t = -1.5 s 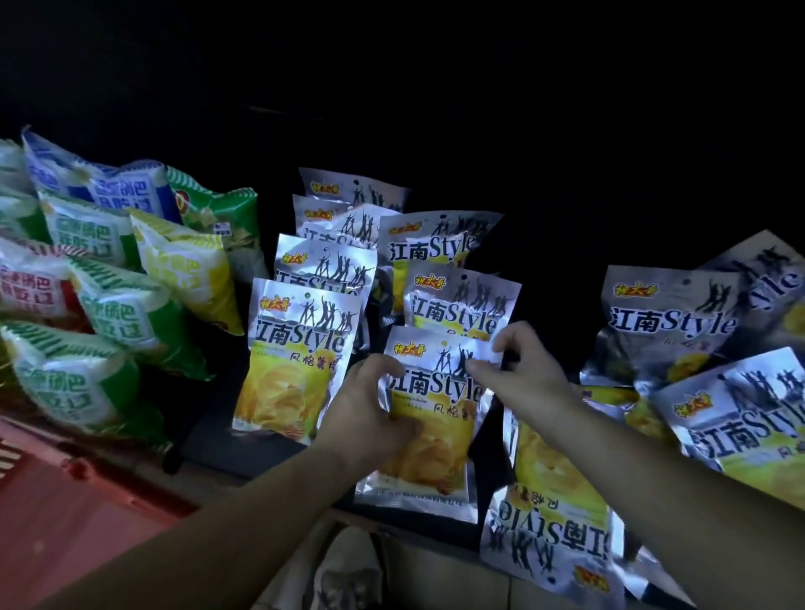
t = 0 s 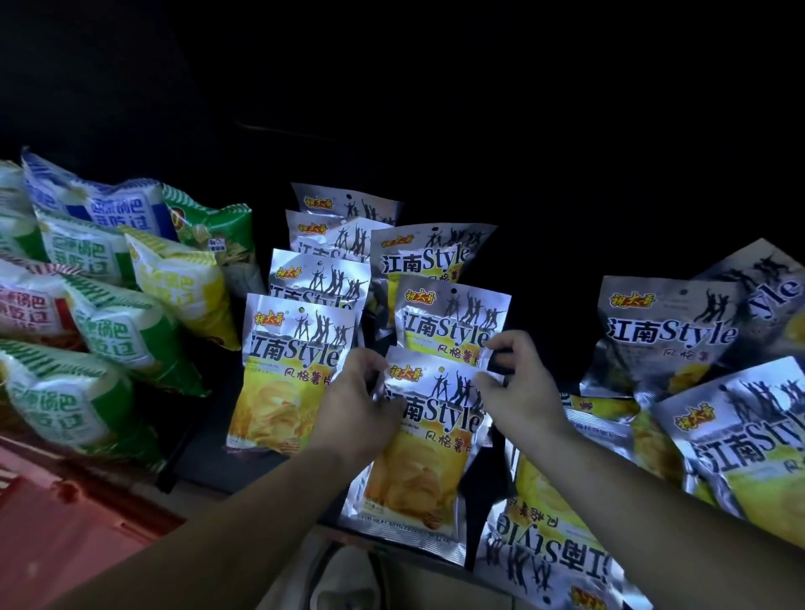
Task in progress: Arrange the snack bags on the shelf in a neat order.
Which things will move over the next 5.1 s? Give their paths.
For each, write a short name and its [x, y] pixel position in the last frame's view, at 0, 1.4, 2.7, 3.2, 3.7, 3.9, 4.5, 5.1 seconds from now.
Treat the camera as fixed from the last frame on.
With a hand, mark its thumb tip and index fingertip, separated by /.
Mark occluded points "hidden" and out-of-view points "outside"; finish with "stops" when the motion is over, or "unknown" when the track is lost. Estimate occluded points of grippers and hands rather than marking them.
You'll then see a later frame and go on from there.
silver and yellow chip bag: [421, 450] [415, 441] [415, 400] [410, 410] [409, 401] [410, 411] [432, 389] [423, 412]
silver and yellow chip bag: [447, 337] [440, 344] [436, 312] [426, 319] [424, 308] [432, 318] [467, 304] [458, 317]
silver and yellow chip bag: [425, 267] [425, 267] [438, 277] [418, 276] [462, 261] stops
silver and yellow chip bag: hidden hidden hidden [428, 247] [415, 246] [426, 250] [476, 230] [476, 230]
left hand: [401, 399]/[387, 371] [391, 359]/[385, 363] [400, 326]/[391, 316] [393, 327]/[391, 323] [389, 322]/[385, 318] [396, 328]/[386, 325] [420, 304]/[408, 301] [422, 448]/[406, 384]
right hand: [479, 371]/[485, 348] [495, 309]/[482, 320] [470, 300]/[489, 275] [465, 255]/[491, 209] [470, 235]/[467, 232] [481, 236]/[482, 237] [510, 281]/[548, 271] [472, 357]/[480, 346]

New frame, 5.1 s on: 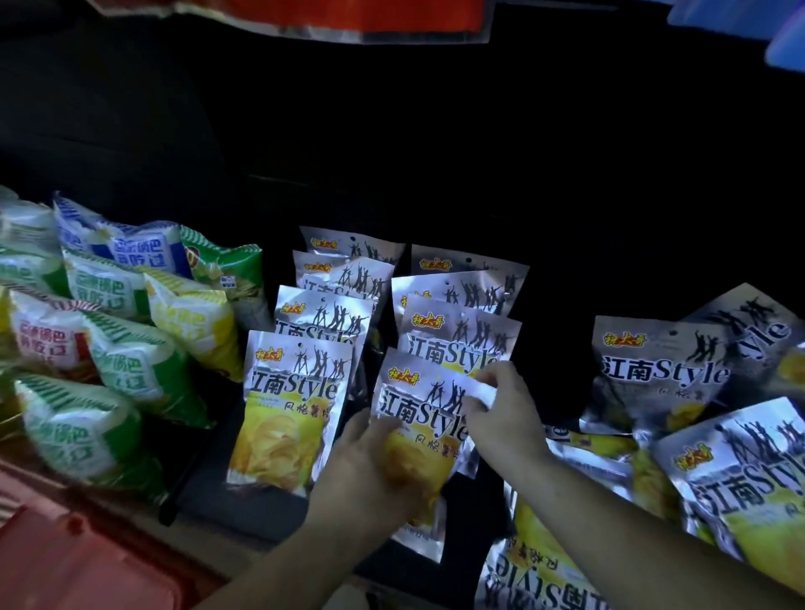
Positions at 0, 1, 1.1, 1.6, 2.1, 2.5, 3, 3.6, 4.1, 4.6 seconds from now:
silver and yellow chip bag: [421, 447] [421, 449] [418, 448] [422, 444] [440, 454] [439, 460] [439, 465] [441, 473] stops
silver and yellow chip bag: [553, 535] [553, 535] [553, 535] [553, 535] [553, 535] [553, 535] [553, 535] [618, 592] [689, 587] [727, 573]
silver and yellow chip bag: [748, 491] [748, 491] [748, 491] [748, 491] [748, 491] [748, 491] [748, 491] [748, 491] [739, 500] outside
left hand: [419, 483]/[405, 418] [420, 461]/[406, 395] [417, 459]/[400, 389] [427, 448]/[403, 364] [450, 458]/[414, 379] [441, 471]/[420, 386] [420, 476]/[400, 403] [592, 602]/[580, 525] outside/[645, 515] [701, 605]/[686, 521]
right hand: [470, 392]/[477, 381] [470, 395]/[473, 345] [476, 380]/[472, 332] [418, 379]/[408, 325] [456, 392]/[462, 348] [449, 411]/[464, 359] [468, 429]/[485, 368] [658, 570]/[638, 494] outside/[708, 510] outside/[757, 514]

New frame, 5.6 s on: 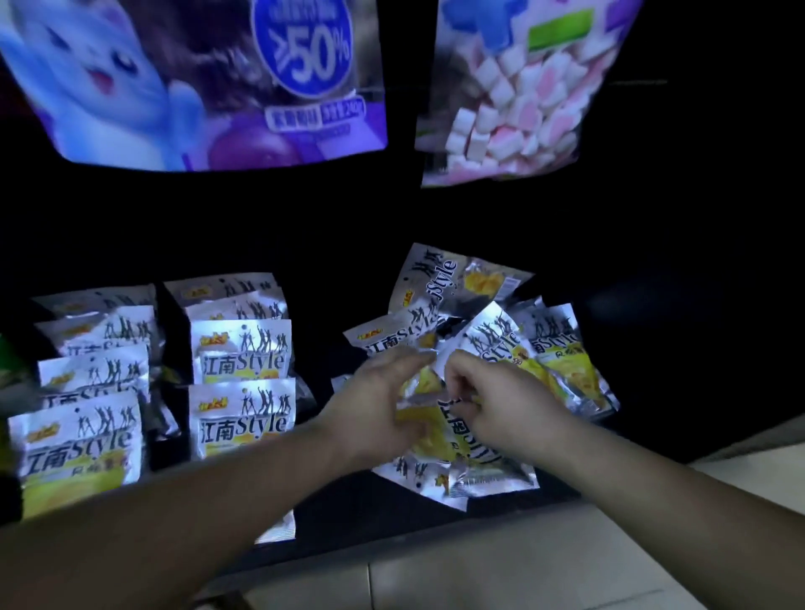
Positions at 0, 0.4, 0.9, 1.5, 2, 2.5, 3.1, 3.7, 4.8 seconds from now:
silver and yellow chip bag: [428, 421] [350, 459] [395, 425] [586, 337] [563, 352] [563, 352] hidden hidden hidden
silver and yellow chip bag: [396, 333] [396, 333] [396, 333] [396, 333] [379, 310] [359, 373] [571, 331] [569, 348] [569, 348]
silver and yellow chip bag: [506, 358] [506, 358] [506, 358] [506, 358] [506, 358] [506, 358] [506, 358] [492, 383] [480, 375]
silver and yellow chip bag: [421, 468] [421, 468] [421, 468] [421, 468] [421, 468] [421, 468] [429, 435] [431, 441] [366, 419]
left hand: [423, 422]/[434, 357] [350, 423]/[340, 418] [371, 400]/[352, 402] [388, 335]/[372, 295] [351, 290]/[348, 297] [327, 323]/[323, 331] [431, 387]/[414, 367] [424, 447]/[405, 413] [370, 401]/[377, 369]
right hand: [457, 406]/[458, 392] [408, 334]/[426, 347] [414, 390]/[459, 336] [545, 365]/[552, 312] [445, 411]/[440, 381] [355, 381]/[388, 365] [535, 365]/[556, 317] [485, 415]/[493, 363] [444, 396]/[449, 371]

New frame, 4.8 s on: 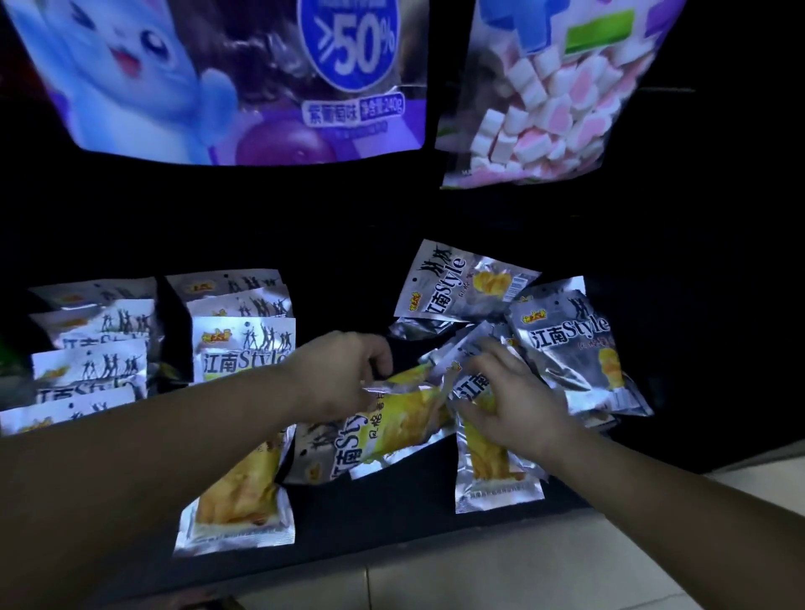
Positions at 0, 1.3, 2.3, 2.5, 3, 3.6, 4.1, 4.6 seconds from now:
silver and yellow chip bag: [375, 425] [456, 397] [376, 344] [376, 336] [371, 314] [349, 287] stops
silver and yellow chip bag: hidden [380, 401] [362, 424] [377, 418] [366, 414] [335, 360] [349, 360] [348, 356]
left hand: [379, 407]/[387, 374] [362, 411]/[367, 402] [347, 377]/[350, 360] [357, 373]/[350, 356] [333, 368]/[320, 361] [312, 348]/[322, 311] [314, 354]/[328, 319] [332, 412]/[342, 392]
right hand: [455, 403]/[459, 377] [457, 401]/[458, 358] [429, 386]/[397, 363] [413, 378]/[412, 365] [406, 345]/[426, 347] [357, 383]/[372, 306] [324, 419]/[341, 371] [352, 394]/[353, 359]

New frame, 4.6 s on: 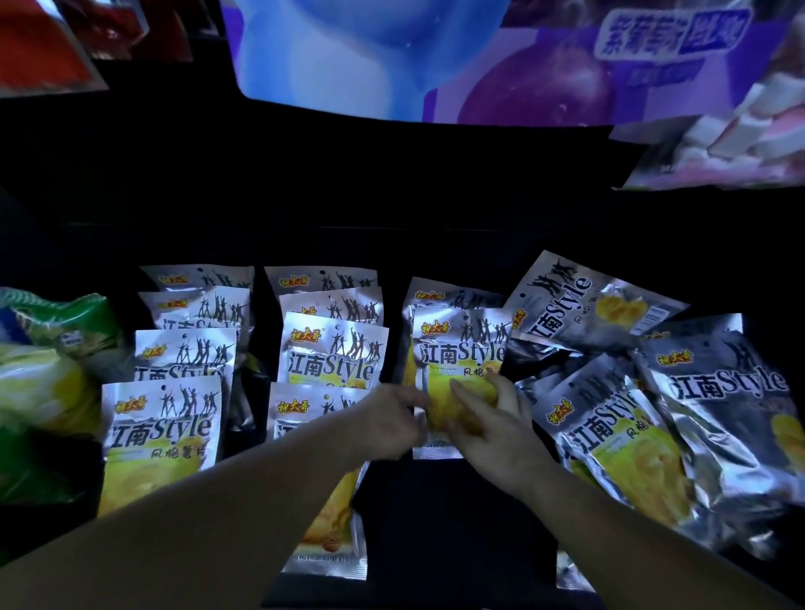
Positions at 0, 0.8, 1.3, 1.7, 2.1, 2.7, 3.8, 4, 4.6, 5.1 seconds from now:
silver and yellow chip bag: [629, 453] [629, 453] [629, 453] [642, 465] [632, 458] [563, 440] [455, 456] [460, 387] stops
silver and yellow chip bag: [455, 381] [448, 396] [449, 400] [477, 383] stops
silver and yellow chip bag: [585, 503] [585, 503] [585, 503] [585, 503] [585, 503] [585, 503] [585, 503] [598, 491] [569, 476] [455, 474]
left hand: [421, 438]/[432, 416] [451, 471]/[440, 420] [461, 455]/[449, 420] [549, 513]/[546, 492] [621, 480]/[592, 472] [507, 444]/[505, 425] [495, 505]/[503, 484] [570, 508]/[562, 464] [576, 474]/[579, 443] [429, 495]/[446, 457]
right hand: [445, 421]/[447, 379] [473, 409]/[464, 370] [473, 414]/[473, 388] [623, 460]/[609, 450] [677, 485]/[656, 426] [601, 460]/[623, 447] [564, 457]/[549, 437] [637, 461]/[626, 433] [644, 485]/[636, 470] [479, 506]/[489, 479]

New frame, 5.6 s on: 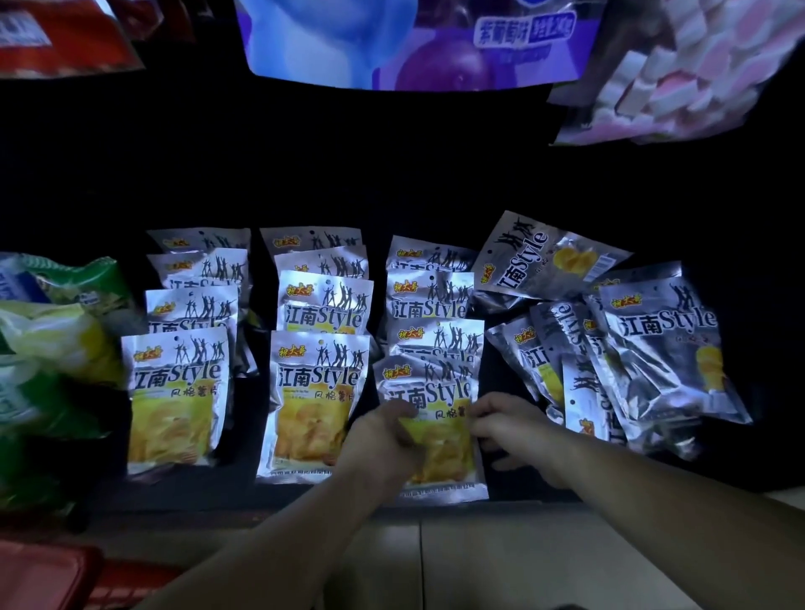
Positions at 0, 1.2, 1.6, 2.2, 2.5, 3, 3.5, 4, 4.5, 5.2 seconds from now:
silver and yellow chip bag: [667, 350] [667, 350] [667, 350] [667, 350] [669, 337] [653, 358] [667, 377] [728, 373] stops
silver and yellow chip bag: [547, 258] [547, 258] [547, 258] [547, 258] [547, 258] [547, 258] [547, 258] [552, 269] [588, 252] [558, 358]
silver and yellow chip bag: [431, 428] [428, 407] [429, 411] [434, 405] stops
silver and yellow chip bag: [589, 400] [589, 400] [589, 400] [625, 417] [606, 409] [603, 410] [631, 438] stops
silver and yellow chip bag: [531, 358] [531, 358] [531, 358] [531, 358] [541, 352] [541, 350] [562, 348] [572, 356] [572, 356] hidden
left hand: [412, 449]/[422, 418] [451, 454]/[437, 397] [447, 435]/[443, 393] [574, 405]/[532, 353] [606, 376]/[563, 345] [603, 377]/[557, 340] [589, 378]/[576, 350] [528, 267]/[497, 214] [577, 215]/[584, 218] [542, 287]/[564, 259]
right hand: [471, 427]/[464, 417] [455, 387]/[452, 374] [484, 393]/[483, 404] [641, 386]/[636, 381] [659, 354]/[656, 336] [625, 354]/[637, 319] [615, 363]/[629, 331] [595, 293]/[602, 268] [640, 260]/[658, 218] [576, 324]/[618, 314]

